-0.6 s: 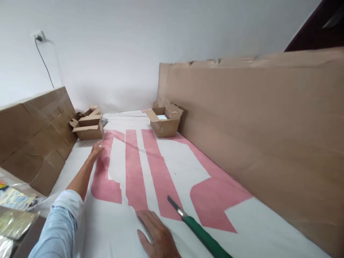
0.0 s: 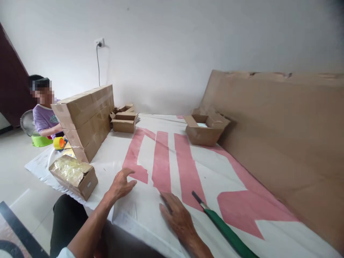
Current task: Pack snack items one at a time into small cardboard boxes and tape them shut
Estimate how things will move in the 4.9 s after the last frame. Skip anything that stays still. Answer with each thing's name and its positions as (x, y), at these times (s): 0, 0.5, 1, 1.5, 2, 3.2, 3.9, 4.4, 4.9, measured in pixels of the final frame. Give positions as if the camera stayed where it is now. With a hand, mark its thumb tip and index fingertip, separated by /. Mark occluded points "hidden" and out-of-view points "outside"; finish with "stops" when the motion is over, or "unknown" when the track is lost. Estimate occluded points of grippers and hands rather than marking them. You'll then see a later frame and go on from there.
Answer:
small cardboard box with yellowish tape: (74, 176) (74, 176) (76, 175) (118, 191) (147, 210) (147, 210) (139, 201) (135, 197) (132, 195)
left hand: (134, 182)/(137, 173) (103, 187)/(107, 184) (61, 162)/(60, 162) (99, 180)/(97, 175) (114, 210)/(113, 193) (108, 199)/(105, 203) (111, 187)/(111, 188) (111, 188)/(112, 183) (110, 183)/(111, 182)
right hand: (163, 202)/(159, 195) (163, 205)/(158, 196) (162, 203)/(157, 195) (157, 202)/(154, 194) (176, 218)/(168, 206) (171, 224)/(164, 216) (166, 217)/(160, 212) (162, 211)/(155, 206) (166, 209)/(157, 201)

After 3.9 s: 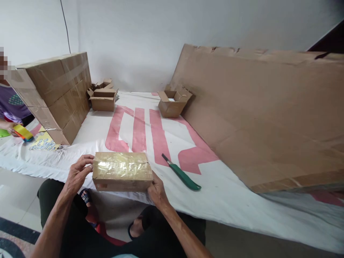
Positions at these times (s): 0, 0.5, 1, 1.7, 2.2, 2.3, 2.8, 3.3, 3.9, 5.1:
small cardboard box with yellowish tape: (122, 171) (118, 169) (116, 168) (118, 169) (120, 171) stops
green utility knife: (182, 174) (182, 174) (182, 174) (179, 170) (143, 148) (129, 152) (111, 160) (104, 160) (99, 162) (100, 167)
left hand: (96, 164)/(96, 165) (96, 165)/(96, 161) (95, 161)/(95, 160) (98, 168)/(99, 160) stops
right hand: (144, 177)/(139, 175) (141, 174)/(135, 172) (143, 171)/(136, 168) (184, 178)/(181, 174) (154, 150)/(152, 153) (141, 151)/(141, 156) (125, 155)/(128, 161) (120, 155)/(122, 159) (117, 155)/(126, 162) (125, 155)/(133, 160)

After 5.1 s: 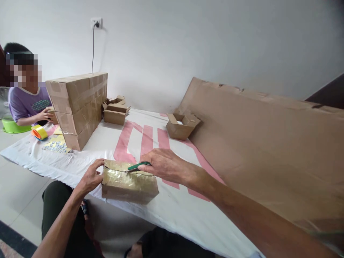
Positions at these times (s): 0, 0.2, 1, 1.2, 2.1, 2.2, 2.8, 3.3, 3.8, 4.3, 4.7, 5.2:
small cardboard box with yellowish tape: (128, 183) (129, 181) (129, 178) (129, 176) (128, 180) (126, 179) (125, 179) (127, 175) (125, 176) stops
green utility knife: (140, 166) (159, 165) (181, 187) (187, 185) stops
white Super Meal snack pouch: hidden hidden hidden hidden (134, 175) (134, 175) (134, 175) (134, 175) (134, 175) (134, 175) (134, 175) (124, 177)
left hand: (107, 175)/(111, 167) (107, 175)/(112, 165) (109, 174)/(111, 160) (111, 175)/(111, 156) (112, 190)/(110, 156) (110, 187)/(109, 155) (114, 173)/(114, 157) (100, 165)/(106, 157) (111, 187)/(104, 162) (110, 187)/(105, 162) (110, 188)/(106, 168) (111, 188)/(105, 178)
right hand: (140, 165)/(146, 171) (151, 165)/(158, 173) (180, 195)/(178, 189) (172, 179)/(169, 173) (144, 193)/(142, 159) (141, 191)/(140, 158) (135, 175)/(133, 154) (159, 168)/(150, 156) (152, 172)/(145, 168) (142, 174)/(140, 174) (127, 179)/(127, 176) (129, 181)/(129, 184)

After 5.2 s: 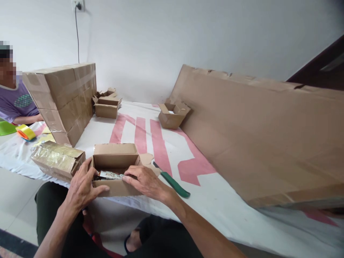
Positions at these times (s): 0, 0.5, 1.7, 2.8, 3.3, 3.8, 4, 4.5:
white Super Meal snack pouch: (113, 176) (111, 176) (104, 173) (110, 168) (118, 163) (129, 152) (131, 153) (121, 141)
left hand: (104, 185)/(98, 176) (100, 185)/(89, 183) (101, 184)/(95, 165) (100, 183)/(95, 161) (100, 182)/(92, 157) (105, 158)/(99, 140) (110, 159)/(104, 151) (104, 147)/(100, 145)
right hand: (123, 176)/(122, 179) (115, 177)/(114, 179) (109, 173)/(113, 175) (116, 169)/(121, 174) (119, 158)/(130, 161) (123, 141)/(134, 147) (121, 136)/(124, 142) (124, 143)/(120, 146)

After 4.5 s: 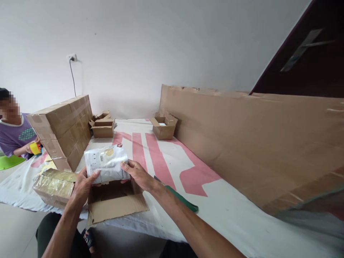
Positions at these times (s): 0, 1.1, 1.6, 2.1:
white Super Meal snack pouch: (107, 164) (110, 171) (107, 156) (108, 159)
left hand: (100, 169)/(99, 168) (99, 163)/(98, 159) (101, 166)/(97, 163) (103, 169)/(99, 168)
right hand: (118, 164)/(116, 166) (121, 166)/(118, 166) (118, 159)/(118, 158) (118, 160)/(117, 158)

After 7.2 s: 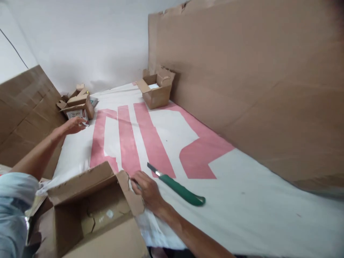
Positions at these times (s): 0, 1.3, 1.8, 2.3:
small cardboard box with yellowish tape: (94, 215) (103, 224) (106, 224) (90, 166)
left hand: (85, 128)/(88, 125) outside outside (76, 190)/(73, 195)

